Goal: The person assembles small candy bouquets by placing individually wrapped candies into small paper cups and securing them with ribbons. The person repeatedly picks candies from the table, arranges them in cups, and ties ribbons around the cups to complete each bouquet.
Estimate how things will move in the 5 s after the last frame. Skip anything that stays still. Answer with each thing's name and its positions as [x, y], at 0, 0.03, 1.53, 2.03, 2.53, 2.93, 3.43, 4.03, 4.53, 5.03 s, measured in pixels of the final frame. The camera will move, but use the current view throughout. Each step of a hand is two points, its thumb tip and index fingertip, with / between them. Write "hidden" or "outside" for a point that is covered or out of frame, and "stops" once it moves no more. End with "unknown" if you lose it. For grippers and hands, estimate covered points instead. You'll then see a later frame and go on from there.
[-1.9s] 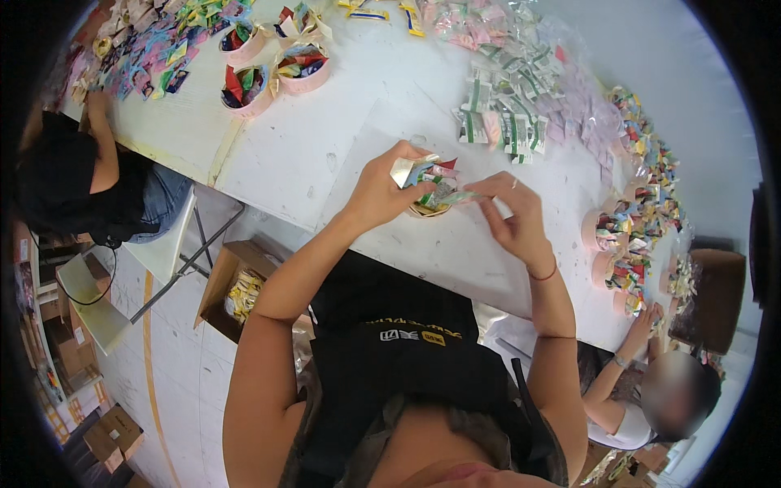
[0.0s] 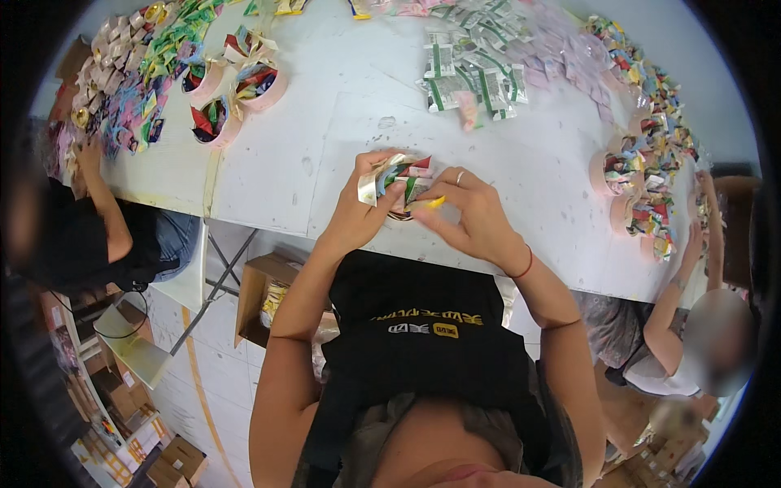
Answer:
pink candy cup with ribbon: [400, 189] [400, 189] [606, 210] stops
pink candy cup with ribbon: [215, 123] [215, 123] [215, 123] [394, 157] [407, 160] [404, 161] [400, 162] [403, 161] stops
green and white candy packet: hidden hidden [509, 91] [436, 169] [417, 161] [411, 161] [413, 158] [411, 154] [413, 154] [407, 150]
lilac candy packet: hidden hidden hidden hidden hidden hidden hidden [553, 81] [511, 173] [433, 155]
left hand: [402, 183]/[393, 159] [401, 183]/[393, 159] [358, 173]/[332, 91] [405, 162]/[384, 133] [411, 167]/[416, 126] [413, 155]/[408, 130] [408, 170]/[417, 123] [410, 163]/[424, 125] [409, 161]/[419, 121] [421, 177]/[412, 123]
right hand: [418, 215]/[429, 198] [418, 217]/[430, 199] [499, 95]/[506, 85] [444, 181]/[437, 163] [421, 170]/[430, 147] [501, 114]/[508, 96] [548, 144]/[552, 139] [526, 79]/[544, 76] [500, 175]/[505, 165] [429, 154]/[421, 145]

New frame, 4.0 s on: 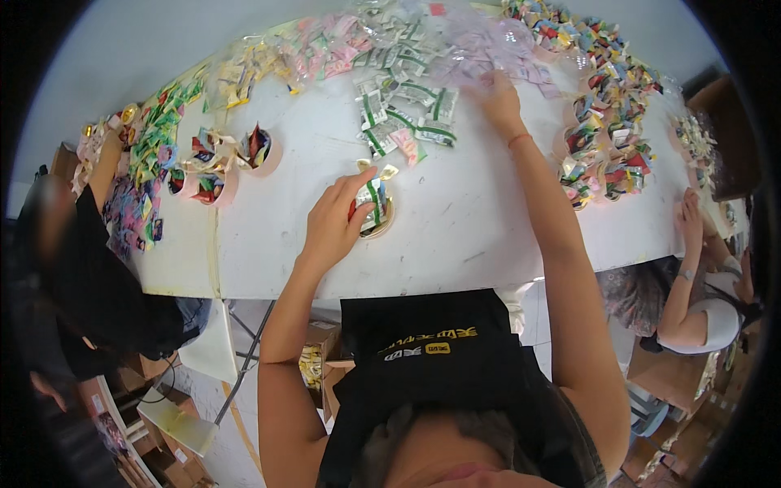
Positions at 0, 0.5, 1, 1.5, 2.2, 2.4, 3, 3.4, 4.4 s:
pink candy cup with ribbon: [370, 209] [369, 210] [360, 211] [363, 212] [349, 212] [362, 206] [367, 208] [365, 213] [477, 224]
lilac candy packet: [491, 81] [462, 190] [386, 197] [381, 204] [374, 206] hidden hidden hidden hidden
pink candy packet: hidden hidden hidden [344, 85] [392, 211] [382, 171] hidden hidden hidden
yellow and blue candy stick: hidden [292, 80] [292, 80] [292, 80] [292, 80] [292, 80] [319, 108] [388, 222] [482, 240]
left hand: [372, 210]/[373, 173] [370, 209]/[367, 172] [383, 220]/[361, 175] [375, 215]/[365, 181] [379, 221]/[358, 176] [390, 223]/[383, 196] [389, 214]/[381, 205] [370, 212]/[373, 200] [462, 225]/[450, 224]
right hand: [465, 89]/[482, 79] [453, 196]/[453, 184] [383, 198]/[373, 193] [347, 94]/[351, 80] [390, 229]/[380, 221] [393, 175]/[386, 175] [320, 119]/[314, 109] [399, 230]/[381, 218] [473, 251]/[477, 228]

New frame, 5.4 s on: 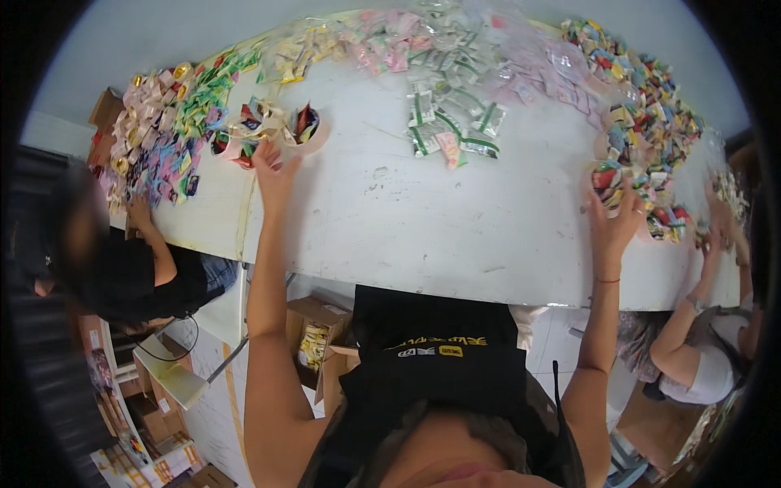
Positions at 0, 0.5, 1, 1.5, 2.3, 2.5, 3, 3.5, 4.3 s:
pink candy cup with ribbon: [305, 129] [343, 166] [388, 215] [400, 221] [408, 232] [406, 231] [403, 239] [408, 237] [418, 232]
pink candy packet: [450, 149] [451, 148] [429, 227] [445, 213] [434, 222] [418, 220] [412, 230] [424, 232] [430, 224]
left hand: [298, 159]/[266, 142] [370, 180]/[305, 144] [404, 219]/[398, 182] [424, 251]/[371, 206] [410, 246]/[414, 204] [403, 234]/[412, 202] [400, 223]/[396, 223] [419, 252]/[400, 228] [425, 241]/[407, 208]
right hand: [593, 194]/[624, 177] [455, 159]/[445, 137] [435, 236]/[433, 221] [441, 218]/[446, 207] [446, 231]/[428, 226] [431, 222]/[418, 212] [425, 231]/[406, 210] [436, 240]/[411, 205] [495, 154]/[490, 133]

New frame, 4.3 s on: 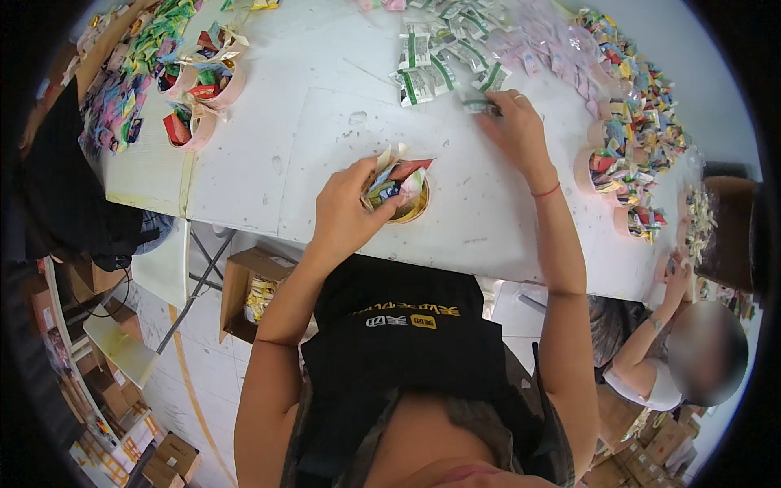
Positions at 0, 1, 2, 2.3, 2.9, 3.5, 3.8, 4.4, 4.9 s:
pink candy cup with ribbon: [399, 193] [392, 197] [400, 200] [380, 195] [331, 187] [341, 180] [381, 175] [560, 188] [574, 192]
pink candy cup with ribbon: [189, 127] [189, 127] [189, 127] [189, 127] [189, 127] [189, 127] [189, 127] [187, 128] [326, 149]
green and white candy packet: [482, 106] [402, 218] [386, 206] hidden hidden hidden hidden hidden hidden
lilac candy packet: hidden hidden [480, 200] [386, 208] [343, 198] [352, 194] hidden hidden hidden
yellow and blue candy stick: hidden hidden hidden hidden outside [380, 204] [388, 205] hidden hidden
green and white candy packet: [493, 78] [493, 78] [493, 78] [493, 78] [493, 78] [493, 78] [493, 78] [493, 78] [477, 85]
left hand: [402, 203]/[386, 163] [404, 224]/[388, 161] [394, 206]/[388, 163] [374, 203]/[370, 158] [325, 196]/[309, 161] [331, 184]/[319, 151] [380, 180]/[370, 143] [170, 132]/[151, 122] [340, 166]/[293, 119]
right hand: [488, 119]/[488, 96] [426, 228]/[408, 215] [473, 202]/[473, 193] [413, 228]/[389, 217] [287, 15]/[280, 4] [405, 198]/[382, 187] [412, 207]/[391, 194] [549, 211]/[568, 196] [473, 96]/[480, 75]

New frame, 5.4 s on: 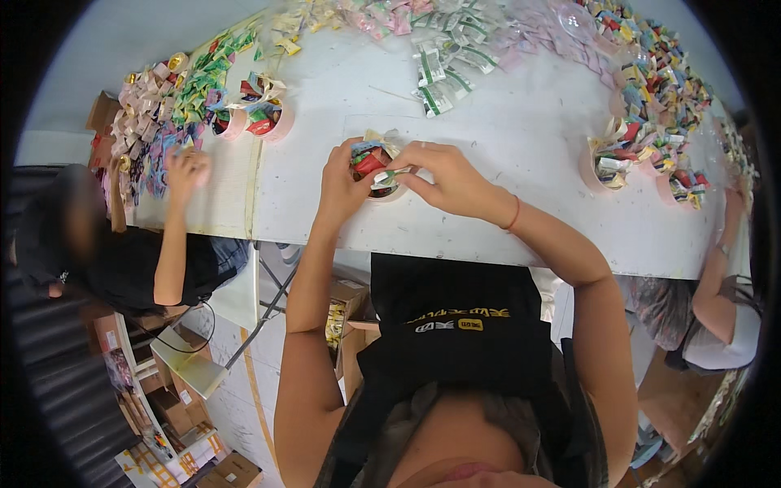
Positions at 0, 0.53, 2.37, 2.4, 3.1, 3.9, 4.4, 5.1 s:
pink candy cup with ribbon: [377, 170] [386, 175] [367, 170] [369, 169] [362, 174] [424, 180] [441, 175] [477, 193]
green and white candy packet: [389, 178] [383, 181] [368, 174] [370, 173] hidden hidden hidden hidden
yellow and blue candy stick: hidden hidden [396, 113] [407, 127] [379, 170] hidden hidden hidden
lilac candy packet: hidden hidden hidden hidden hidden [553, 44] [470, 201] hidden
left hand: [384, 171]/[366, 141] [394, 185]/[381, 154] [388, 175]/[363, 143] [388, 175]/[363, 144] [385, 181]/[358, 156] [441, 189]/[409, 154] [456, 186]/[442, 149] [388, 146]/[372, 126]
right hand: [404, 180]/[399, 173] [419, 96]/[408, 93] [375, 99]/[377, 88] [394, 115]/[397, 105] [380, 174]/[381, 165] [549, 49]/[556, 43] [479, 199]/[474, 189] [473, 221]/[483, 209]

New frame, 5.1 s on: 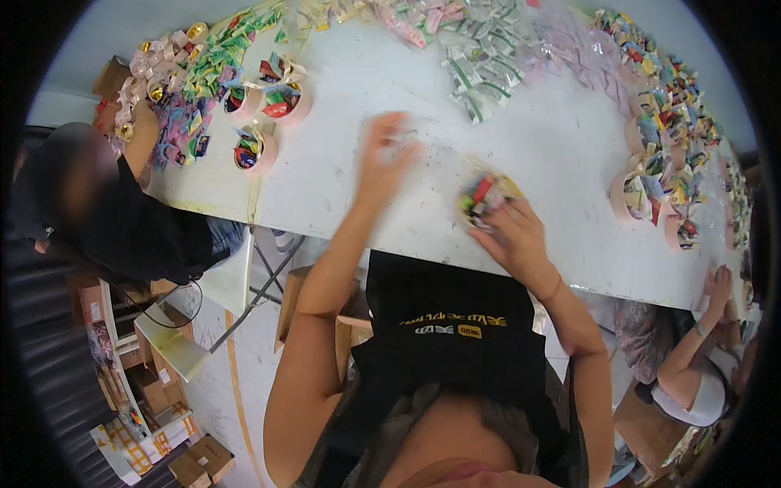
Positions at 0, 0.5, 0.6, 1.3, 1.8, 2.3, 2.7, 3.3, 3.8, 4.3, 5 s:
pink candy cup with ribbon: [488, 203] [612, 204] stops
pink candy cup with ribbon: [286, 101] [289, 101] [320, 101] [394, 128] [398, 141] [373, 142] [373, 141] [376, 147] [380, 143] [381, 144] [367, 147]
green and white candy packet: [473, 107] [473, 107] [472, 106] [402, 134] [405, 156] [380, 153] [381, 156] [381, 161] [384, 154] hidden hidden
pink candy packet: hidden hidden hidden hidden [410, 31] [432, 121] [386, 148] [409, 156] [408, 148] hidden hidden
yellow and blue candy stick: hidden hidden hidden hidden hidden hidden hidden [342, 14] [375, 69] [389, 150] [381, 162]
left hand: [404, 146]/[390, 124] [318, 111]/[274, 98] [345, 121]/[297, 100] [391, 123]/[391, 103] [411, 145]/[406, 123] [389, 141]/[385, 122] [389, 138]/[387, 120] [397, 150]/[393, 124] [395, 135]/[391, 119] [382, 139]/[385, 118] [387, 167]/[379, 125]
right hand: [480, 230]/[492, 219] [510, 148]/[519, 130] [479, 123]/[484, 102] [412, 130]/[402, 124] [415, 42]/[411, 30] [425, 106]/[424, 102] [392, 148]/[386, 145] [349, 23]/[342, 15] [380, 76]/[378, 65] [400, 157]/[385, 146] [386, 168]/[375, 159]

